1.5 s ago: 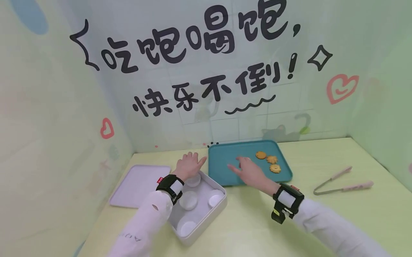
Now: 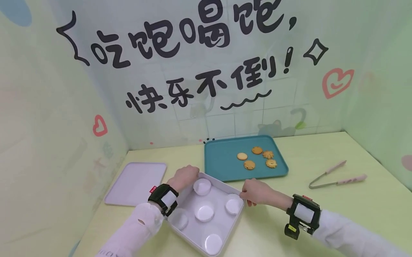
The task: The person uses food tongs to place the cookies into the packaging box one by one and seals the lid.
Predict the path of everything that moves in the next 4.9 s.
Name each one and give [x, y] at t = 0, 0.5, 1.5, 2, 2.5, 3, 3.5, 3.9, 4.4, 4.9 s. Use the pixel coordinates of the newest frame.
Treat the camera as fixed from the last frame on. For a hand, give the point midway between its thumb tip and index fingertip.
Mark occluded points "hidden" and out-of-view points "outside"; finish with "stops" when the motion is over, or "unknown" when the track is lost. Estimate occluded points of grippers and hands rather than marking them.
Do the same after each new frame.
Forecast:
square lavender tin box with paper cups: [205, 215] [216, 217] [250, 210] stops
pink food tongs: [333, 178] [333, 178] [333, 178] [333, 178] [333, 178] [333, 178] [337, 175] [329, 171] [315, 162] [304, 158]
left hand: [195, 174] [200, 178] [215, 183] [216, 181] [216, 181] [215, 183] [217, 192] stops
right hand: [239, 196] [248, 195] [264, 178] [265, 177] [264, 176] [274, 166] [328, 169] [320, 168] [306, 169] [299, 162]

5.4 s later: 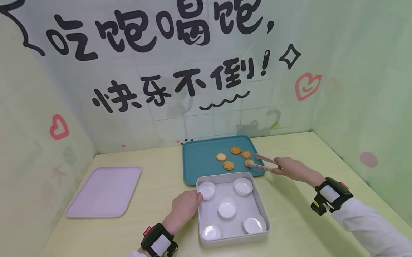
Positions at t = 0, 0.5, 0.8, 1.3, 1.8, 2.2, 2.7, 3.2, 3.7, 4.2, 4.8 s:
pink food tongs: [270, 165] [268, 164] [267, 164] [261, 159] [232, 180] [226, 184] [236, 175] [261, 155] stops
golden swirl cookie: [249, 163] [250, 162] [249, 163] [243, 155] [211, 183] [207, 188] [209, 194] stops
right hand: [269, 168] [266, 169] [266, 169] [263, 165] [237, 183] [229, 186] [239, 177] [261, 159] stops

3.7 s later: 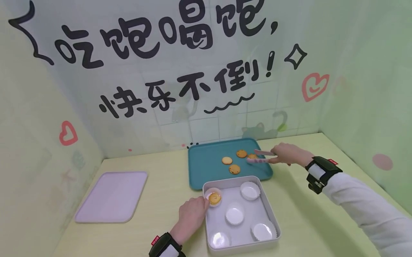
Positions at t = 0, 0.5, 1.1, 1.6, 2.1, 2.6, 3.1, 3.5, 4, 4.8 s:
pink food tongs: [267, 157] [266, 156] [267, 156] [267, 155] [268, 155] [273, 181] [270, 186] [268, 173] [253, 160] [248, 165]
flower-shaped cookie: [252, 157] [252, 157] [251, 156] [250, 155] [249, 155] [250, 180] [250, 189] [249, 193] stops
right hand: [266, 161] [265, 161] [267, 159] [266, 159] [269, 160] [277, 183] [271, 187] [269, 177] [256, 164] [250, 166]

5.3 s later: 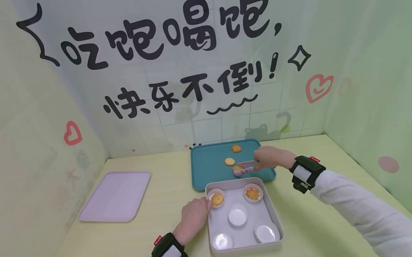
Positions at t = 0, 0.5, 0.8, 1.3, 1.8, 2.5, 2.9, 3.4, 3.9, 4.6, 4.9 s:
pink food tongs: [251, 166] [254, 161] [258, 167] [259, 201] [256, 210] [254, 203] [248, 161] [243, 158] [242, 158] [244, 156] [250, 168]
chocolate chip cookie: [238, 169] [240, 163] [238, 167] [238, 206] [236, 215] stops
pale round cookie: [230, 161] [230, 161] [230, 161] [230, 161] [230, 161] [230, 161] [230, 161] [230, 161] [228, 162] [229, 159] [230, 172]
right hand: [253, 167] [259, 163] [265, 171] [265, 199] [259, 208] [257, 200] [253, 164] [246, 160] [244, 160] [247, 160] [255, 171]

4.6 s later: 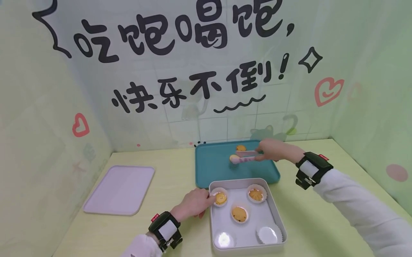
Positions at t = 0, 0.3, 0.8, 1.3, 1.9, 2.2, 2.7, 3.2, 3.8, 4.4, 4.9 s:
pink food tongs: [250, 156] [256, 168] [255, 212] [247, 229] [247, 224] [254, 185] [256, 151] [252, 149] [250, 149] [253, 149] [265, 165]
pale round cookie: [234, 158] [236, 171] [231, 219] [227, 237] stops
golden brown round cookie: [241, 148] [241, 148] [241, 148] [241, 148] [241, 148] [241, 148] [241, 148] [241, 148] [240, 147] [242, 147] [244, 164]
right hand: [253, 160] [262, 171] [259, 208] [253, 223] [251, 219] [259, 187] [259, 156] [252, 154] [250, 153] [255, 153] [269, 169]

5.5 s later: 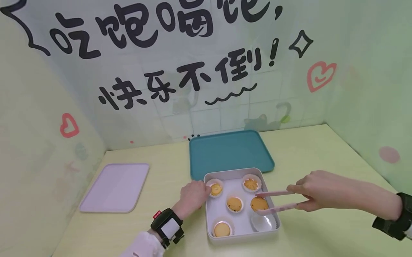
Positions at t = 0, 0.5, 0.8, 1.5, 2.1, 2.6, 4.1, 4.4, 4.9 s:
pink food tongs: [283, 201] [281, 212] [280, 212] [294, 148] [285, 148] [279, 148] [281, 154] stops
golden brown round cookie: [259, 204] [262, 219] [261, 224] stops
left hand: [204, 190] [204, 189] [203, 189] [203, 190] [204, 190] [203, 191] [203, 190] [201, 189] [156, 180]
right hand: [288, 199] [284, 210] [282, 211] [292, 154] unknown

